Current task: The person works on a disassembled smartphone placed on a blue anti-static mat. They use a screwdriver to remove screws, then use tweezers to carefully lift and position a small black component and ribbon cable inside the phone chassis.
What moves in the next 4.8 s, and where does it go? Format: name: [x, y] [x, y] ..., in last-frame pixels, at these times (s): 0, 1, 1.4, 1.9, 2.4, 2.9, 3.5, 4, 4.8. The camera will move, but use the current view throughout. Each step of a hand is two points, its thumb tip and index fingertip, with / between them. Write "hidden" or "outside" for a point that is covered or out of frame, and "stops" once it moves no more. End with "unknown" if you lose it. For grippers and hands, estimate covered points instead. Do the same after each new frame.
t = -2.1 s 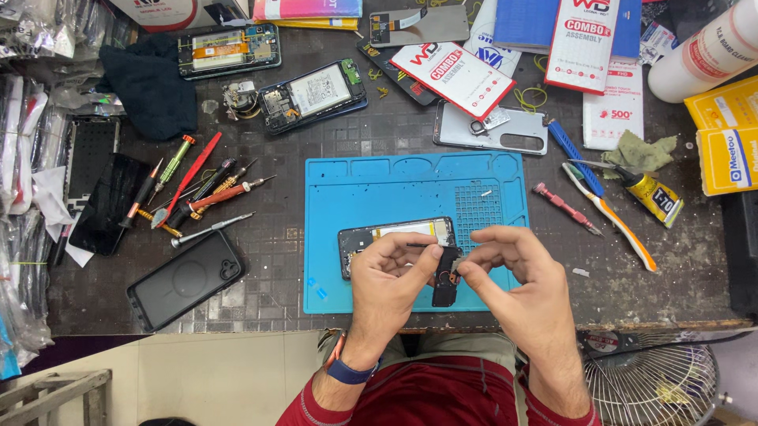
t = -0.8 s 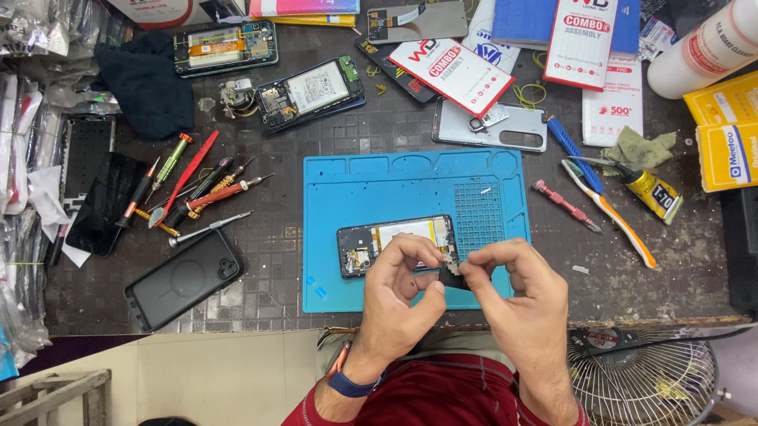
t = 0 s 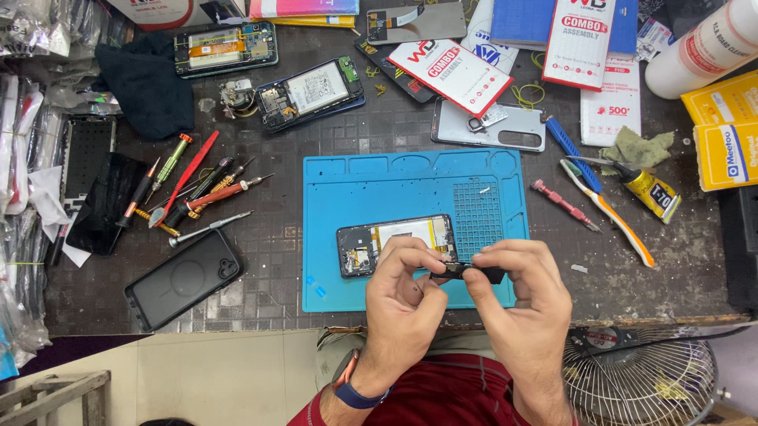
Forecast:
small black phone speaker module with attached circuit board: [469, 272] [472, 293] [471, 286] [472, 290] [466, 267] [446, 227] [451, 230] [446, 232] [441, 235]
left hand: [436, 286]/[439, 267] [461, 296]/[460, 280] [460, 293]/[458, 266] [456, 294]/[457, 282] [446, 273]/[451, 257] [425, 246]/[430, 229] [438, 245]/[440, 228] [436, 252]/[442, 236] [431, 257]/[437, 240]
right hand: [469, 274]/[481, 256] [481, 301]/[513, 286] [485, 292]/[503, 277] [482, 295]/[495, 289] [480, 272]/[487, 257] [482, 251]/[482, 238] [459, 248]/[465, 231] stops

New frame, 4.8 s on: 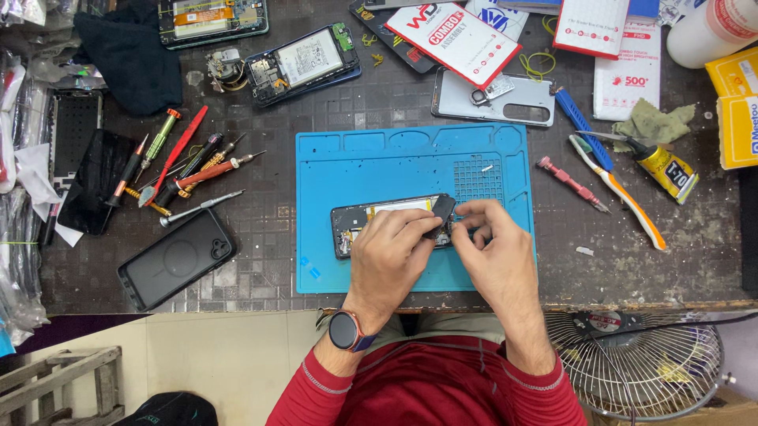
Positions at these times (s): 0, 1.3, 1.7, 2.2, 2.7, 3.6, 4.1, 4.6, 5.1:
small black phone speaker module with attached circuit board: [441, 214] [436, 215] [437, 216] [436, 217] [422, 214] [439, 223] [457, 222] [439, 233] [427, 225]
left hand: [429, 237]/[436, 220] [432, 231]/[427, 219] [433, 234]/[427, 220] [430, 235]/[425, 217] [424, 220]/[412, 216] [429, 244]/[427, 231] [425, 253]/[425, 214] [412, 240]/[403, 214] [421, 232]/[401, 197]
right hand: [459, 227]/[463, 210] [456, 226]/[458, 210] [459, 224]/[461, 215] [460, 224]/[461, 215] [480, 220]/[481, 212] [451, 219]/[452, 206] [461, 223]/[468, 206] [436, 252]/[439, 249] [447, 248]/[446, 243]

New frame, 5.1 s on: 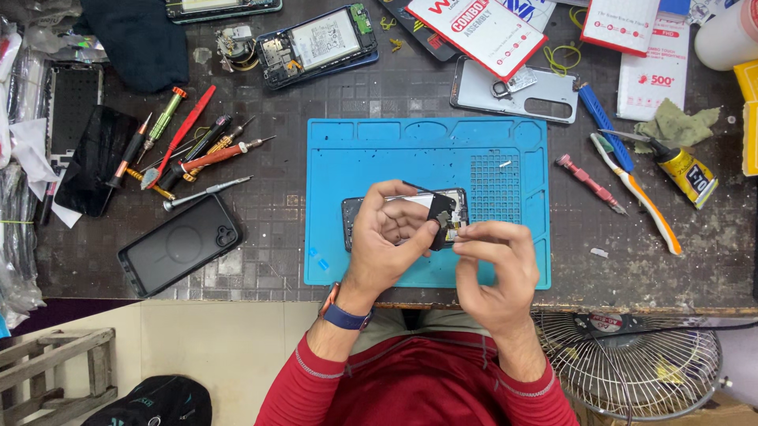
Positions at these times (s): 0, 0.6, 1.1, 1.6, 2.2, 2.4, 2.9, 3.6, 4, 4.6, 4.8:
small black phone speaker module with attached circuit board: [441, 221] [455, 216] [455, 217] [455, 216] [455, 214] [455, 215] [455, 216] [445, 218] [459, 225] stops
left hand: [434, 228]/[415, 191] [443, 232]/[424, 190] [443, 230]/[419, 195] [445, 231]/[416, 199] [446, 230]/[417, 200] [447, 230]/[426, 186] [448, 233]/[445, 199] [441, 233]/[440, 218] [431, 233]/[425, 186] [442, 229]/[448, 207] [440, 225]/[448, 206]
right hand: [461, 246]/[462, 242] [466, 224]/[482, 207] [468, 223]/[481, 201] [467, 223]/[481, 205] [464, 222]/[474, 212] [465, 222]/[473, 216] [461, 217]/[471, 214] [454, 223]/[464, 216] [460, 229]/[474, 218] [455, 225]/[470, 213] [456, 226]/[470, 213]

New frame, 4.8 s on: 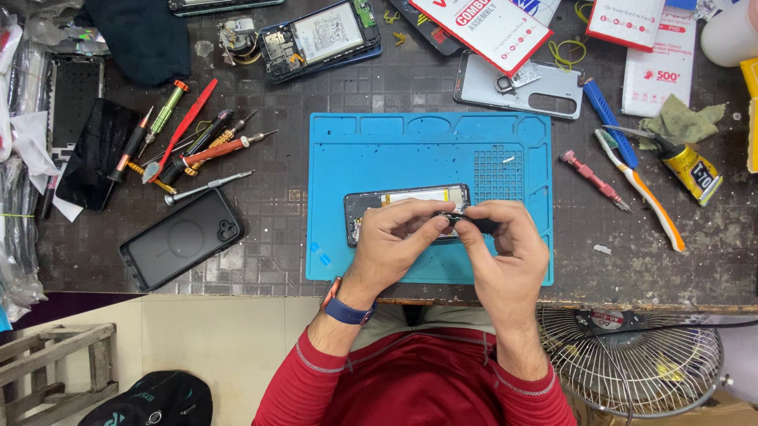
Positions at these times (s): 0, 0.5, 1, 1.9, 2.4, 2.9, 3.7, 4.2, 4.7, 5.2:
small black phone speaker module with attached circuit board: [468, 221] [469, 222] [468, 223] [467, 224] [458, 216] [459, 213] [463, 218] [472, 221] [477, 218] [486, 222]
left hand: [444, 223]/[451, 204] [445, 222]/[452, 205] [446, 221]/[452, 208] [445, 223]/[453, 204] [446, 222]/[450, 197] [444, 220]/[449, 191] [449, 228]/[455, 203] [454, 239]/[461, 217] [455, 249]/[466, 234] [461, 250]/[472, 234]
right hand: [460, 224]/[474, 211] [467, 224]/[478, 207] [465, 226]/[477, 211] [465, 228]/[474, 215] [468, 224]/[474, 216] [474, 218]/[484, 215] [477, 222]/[487, 217] [476, 223]/[488, 210] [486, 232]/[498, 217] [505, 231]/[511, 217]

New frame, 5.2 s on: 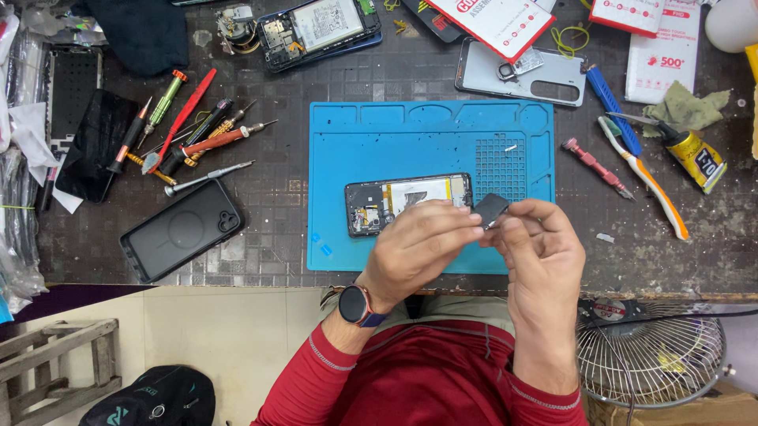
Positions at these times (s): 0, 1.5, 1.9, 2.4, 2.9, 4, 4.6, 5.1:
small black phone speaker module with attached circuit board: [488, 211] [463, 205] [469, 202] [481, 204] [476, 196] [462, 189] stops
left hand: [462, 239]/[474, 223] [446, 209]/[452, 188] [455, 215]/[460, 196] [461, 220]/[471, 198] [457, 206]/[469, 186] [437, 200]/[434, 190] stops
right hand: [506, 221]/[513, 205] [487, 210]/[493, 207] [491, 204]/[497, 198] [487, 207]/[499, 193] [482, 200]/[493, 183] [480, 200]/[488, 186] [475, 207]/[491, 185] [481, 201]/[491, 184]

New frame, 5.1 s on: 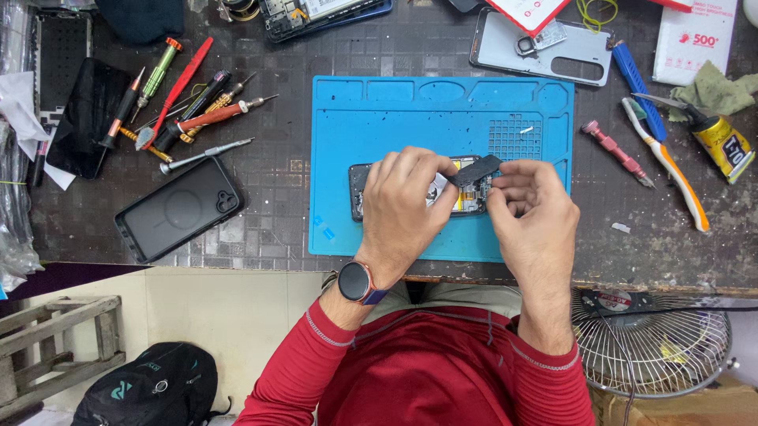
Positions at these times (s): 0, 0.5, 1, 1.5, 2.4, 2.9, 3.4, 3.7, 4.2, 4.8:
small black phone speaker module with attached circuit board: [476, 173] [481, 174] [485, 171] [478, 149] [472, 139] [466, 136] [466, 139] [475, 144] [480, 148] [484, 166]
left hand: [447, 183]/[444, 174] [463, 196]/[451, 191] [467, 202]/[462, 188] [463, 191]/[456, 153] [466, 172]/[459, 157] [465, 171]/[458, 155] [465, 169]/[458, 156] [466, 169]/[457, 159] [480, 171]/[462, 164] [491, 194]/[471, 181]
right hand: [495, 188]/[506, 170] [492, 188]/[507, 168] [494, 187]/[510, 165] [493, 184]/[511, 168] [477, 165]/[473, 149] [476, 164]/[471, 151] [478, 163]/[478, 147] [485, 160]/[496, 138] [494, 168]/[497, 167] [498, 174]/[492, 181]

